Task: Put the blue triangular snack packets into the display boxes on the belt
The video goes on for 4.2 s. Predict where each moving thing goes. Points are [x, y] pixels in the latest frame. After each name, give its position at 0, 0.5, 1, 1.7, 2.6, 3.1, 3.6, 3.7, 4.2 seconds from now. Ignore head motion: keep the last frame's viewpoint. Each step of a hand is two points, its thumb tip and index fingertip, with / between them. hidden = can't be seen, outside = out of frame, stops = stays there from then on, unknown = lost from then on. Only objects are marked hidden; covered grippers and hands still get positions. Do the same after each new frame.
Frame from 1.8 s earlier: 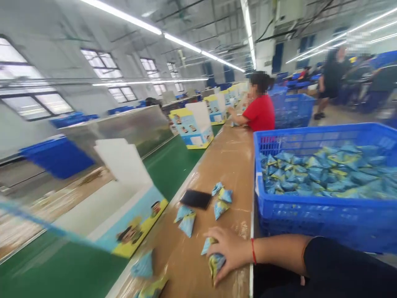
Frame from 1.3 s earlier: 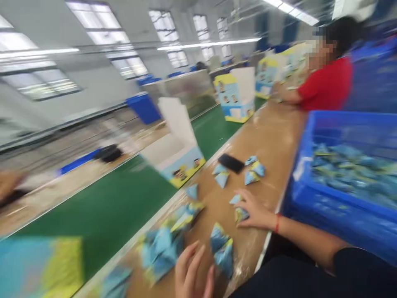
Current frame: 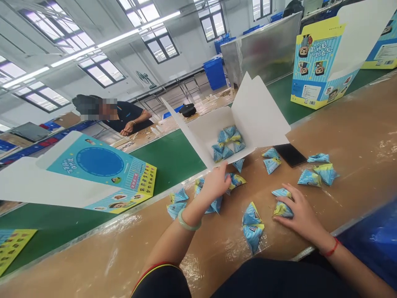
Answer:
small bunch of blue triangular snack packets: [283, 203] [283, 203] [283, 203] [283, 203] [283, 199] [348, 30] hidden hidden hidden
open blue and yellow display box: [226, 132] [213, 139] [205, 143] [192, 144] [147, 170] stops
left hand: [227, 176]/[226, 164] [220, 178]/[220, 165] [213, 180]/[212, 168] [204, 179]/[204, 169] [201, 177]/[202, 166] unknown
right hand: [275, 213]/[276, 200] [275, 210]/[276, 197] [274, 208]/[275, 195] [276, 206]/[277, 193] [273, 215]/[272, 197] [364, 16]/[352, 31] [344, 34]/[339, 37] [340, 47]/[332, 49] [256, 245]/[239, 203]

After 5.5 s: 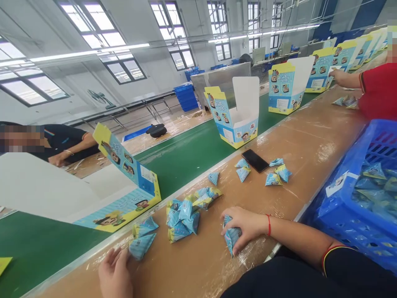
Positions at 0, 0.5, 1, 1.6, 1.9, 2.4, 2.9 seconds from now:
open blue and yellow display box: [234, 118] [234, 118] [234, 118] [234, 118] [234, 118] [234, 118] [214, 130]

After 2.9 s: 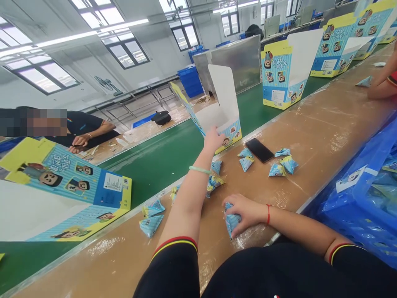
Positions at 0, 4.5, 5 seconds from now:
open blue and yellow display box: [215, 118] [155, 148] [155, 148]
open blue and yellow display box: [285, 76] [250, 92] [245, 94]
right hand: [232, 242]/[225, 220] [257, 99]/[264, 90] [253, 117]/[252, 113]

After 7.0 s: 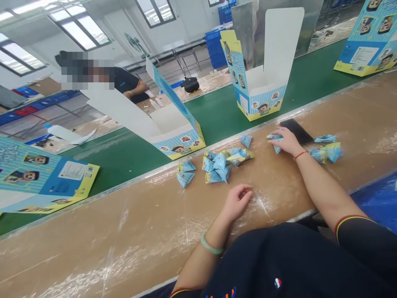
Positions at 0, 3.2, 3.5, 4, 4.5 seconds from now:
small bunch of blue triangular snack packets: [276, 142] [282, 135] [279, 136] [281, 135] [265, 146]
left hand: [252, 193]/[253, 189] [251, 190]/[251, 188] [248, 189]/[246, 189] [250, 188]/[247, 186] [249, 185]/[246, 184]
right hand: [268, 140]/[270, 134] [278, 128]/[269, 129] [282, 133]/[278, 130] [280, 134]/[280, 131] [262, 152]/[267, 143]

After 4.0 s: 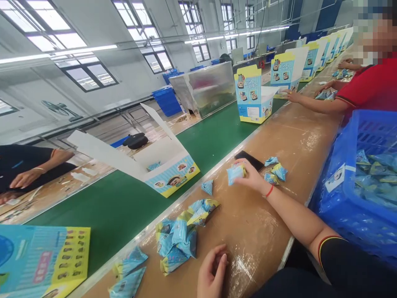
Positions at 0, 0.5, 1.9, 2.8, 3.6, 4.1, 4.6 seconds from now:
small bunch of blue triangular snack packets: [236, 174] [228, 189] [227, 196] [227, 195] [228, 191] [260, 138] hidden
open blue and yellow display box: [164, 166] [164, 166] [164, 166] [49, 251] outside outside outside
left hand: [224, 255]/[224, 248] [223, 251]/[222, 246] [168, 206]/[170, 199] [162, 233]/[156, 224] [137, 239]/[132, 230] [109, 215]/[90, 212] [94, 260]/[82, 257]
right hand: [233, 178]/[234, 171] [225, 200]/[227, 186] [224, 208]/[226, 194] [225, 203]/[227, 194] [226, 197]/[228, 188] [255, 137]/[256, 128] unknown

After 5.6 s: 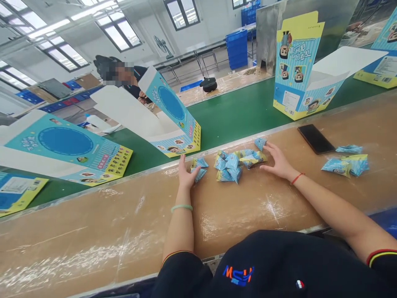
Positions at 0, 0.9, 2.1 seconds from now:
blue triangular snack packet: hidden [279, 166] [252, 179]

